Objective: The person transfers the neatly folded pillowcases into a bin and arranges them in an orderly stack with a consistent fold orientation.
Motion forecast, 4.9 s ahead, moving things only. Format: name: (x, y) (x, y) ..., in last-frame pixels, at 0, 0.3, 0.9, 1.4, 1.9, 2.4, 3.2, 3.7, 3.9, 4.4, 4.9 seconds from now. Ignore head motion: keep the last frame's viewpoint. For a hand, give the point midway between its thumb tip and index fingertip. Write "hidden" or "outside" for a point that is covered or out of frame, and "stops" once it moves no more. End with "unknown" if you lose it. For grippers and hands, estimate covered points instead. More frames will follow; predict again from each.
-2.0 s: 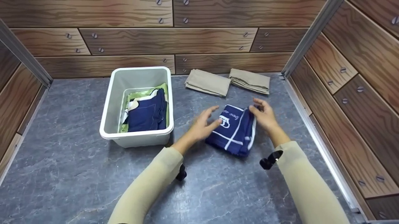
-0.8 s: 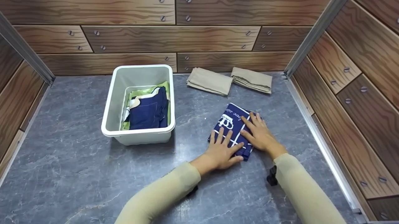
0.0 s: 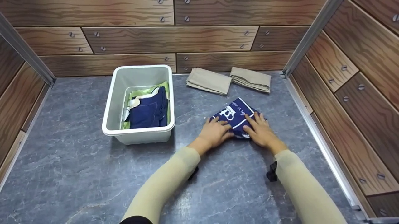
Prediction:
navy pillowcase with white crown print: (236, 118) (234, 116) (230, 118) (228, 120) (226, 123) (224, 123) stops
left hand: (237, 134) (230, 128) (224, 124) (229, 130) (230, 131) (238, 137) (233, 137) (240, 136) (239, 138) unknown
right hand: (250, 123) (249, 125) (245, 129) (242, 130) (240, 129) unknown

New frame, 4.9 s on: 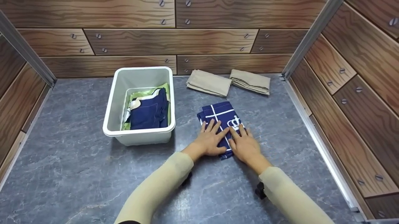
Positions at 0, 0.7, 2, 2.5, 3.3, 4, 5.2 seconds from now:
left hand: (233, 140) (230, 141) (214, 118) (212, 113) (209, 111) (211, 111) (211, 108)
right hand: (235, 135) (234, 135) (250, 121) (250, 117) (251, 115) stops

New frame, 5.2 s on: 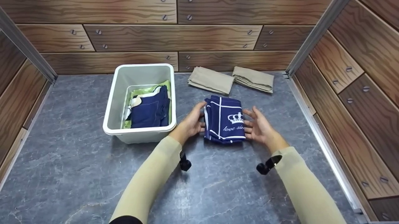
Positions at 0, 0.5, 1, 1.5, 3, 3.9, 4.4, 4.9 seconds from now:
left hand: (212, 107) (215, 109) (216, 108) (215, 110) (217, 119) (220, 117) stops
right hand: (252, 112) (249, 112) (249, 112) (247, 112) (245, 122) (250, 122) stops

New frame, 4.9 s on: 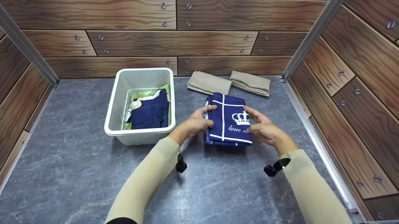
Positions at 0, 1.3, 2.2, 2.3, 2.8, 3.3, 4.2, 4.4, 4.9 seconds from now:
navy pillowcase with white crown print: (228, 119) (221, 104) (213, 101) (212, 101) (206, 100) (198, 98) (179, 93) (176, 93) (168, 92)
left hand: (220, 120) (211, 105) (203, 102) (202, 102) (196, 101) (187, 98) (169, 95) (165, 95) (157, 94)
right hand: (250, 123) (244, 109) (238, 104) (237, 103) (231, 102) (223, 99) (206, 96) (202, 95) (195, 95)

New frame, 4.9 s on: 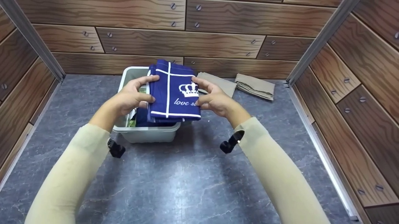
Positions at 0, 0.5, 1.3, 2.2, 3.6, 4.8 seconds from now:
navy pillowcase with white crown print: (175, 91) (171, 91) (162, 91) (158, 93) (151, 99) (148, 98)
left hand: (164, 93) (160, 92) (153, 92) (152, 94) (146, 101) (143, 100)
right hand: (201, 95) (197, 94) (186, 92) (178, 95) (175, 97) (172, 96)

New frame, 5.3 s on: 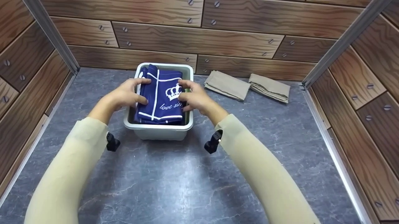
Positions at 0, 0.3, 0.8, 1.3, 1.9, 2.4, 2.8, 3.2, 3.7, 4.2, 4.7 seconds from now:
navy pillowcase with white crown print: (160, 95) (159, 95) (159, 97) (163, 105) stops
left hand: (157, 97) (156, 97) (158, 95) (161, 96) (177, 96) (231, 126) (238, 118) (238, 108) stops
right hand: (185, 94) (184, 94) (185, 94) (187, 94) (202, 93) (233, 104) (244, 108) (246, 107) (245, 105) (243, 107) (241, 110)

